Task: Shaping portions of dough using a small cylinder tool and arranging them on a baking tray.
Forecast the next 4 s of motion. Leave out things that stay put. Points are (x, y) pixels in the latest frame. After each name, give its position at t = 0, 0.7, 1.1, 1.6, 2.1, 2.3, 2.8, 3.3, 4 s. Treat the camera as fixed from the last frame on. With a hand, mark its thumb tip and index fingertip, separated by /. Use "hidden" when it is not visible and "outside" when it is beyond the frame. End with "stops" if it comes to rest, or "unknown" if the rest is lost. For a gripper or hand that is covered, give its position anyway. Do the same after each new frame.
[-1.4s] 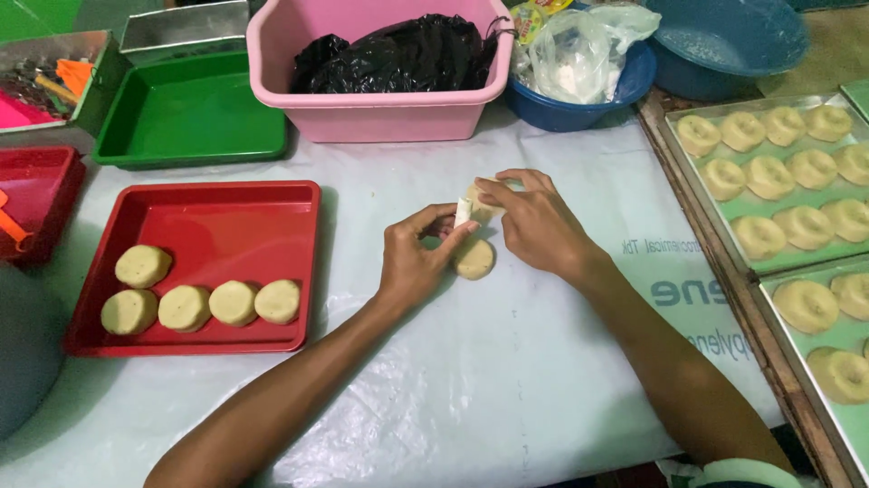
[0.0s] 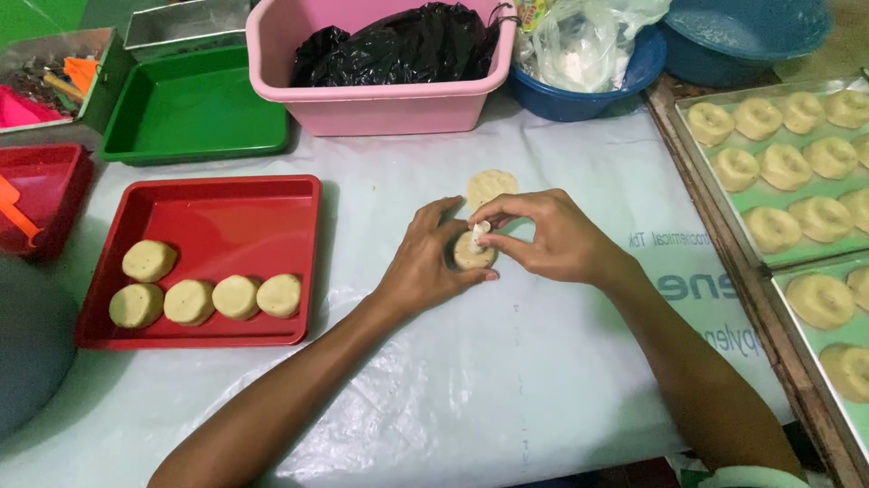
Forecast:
right hand: (482, 244)/(474, 219) (483, 247)/(471, 232) (481, 247)/(470, 233) (480, 256)/(469, 238) (480, 256)/(471, 239) (482, 254)/(466, 232) (473, 254)/(476, 238) (477, 257)/(473, 242) (477, 242)/(484, 227)

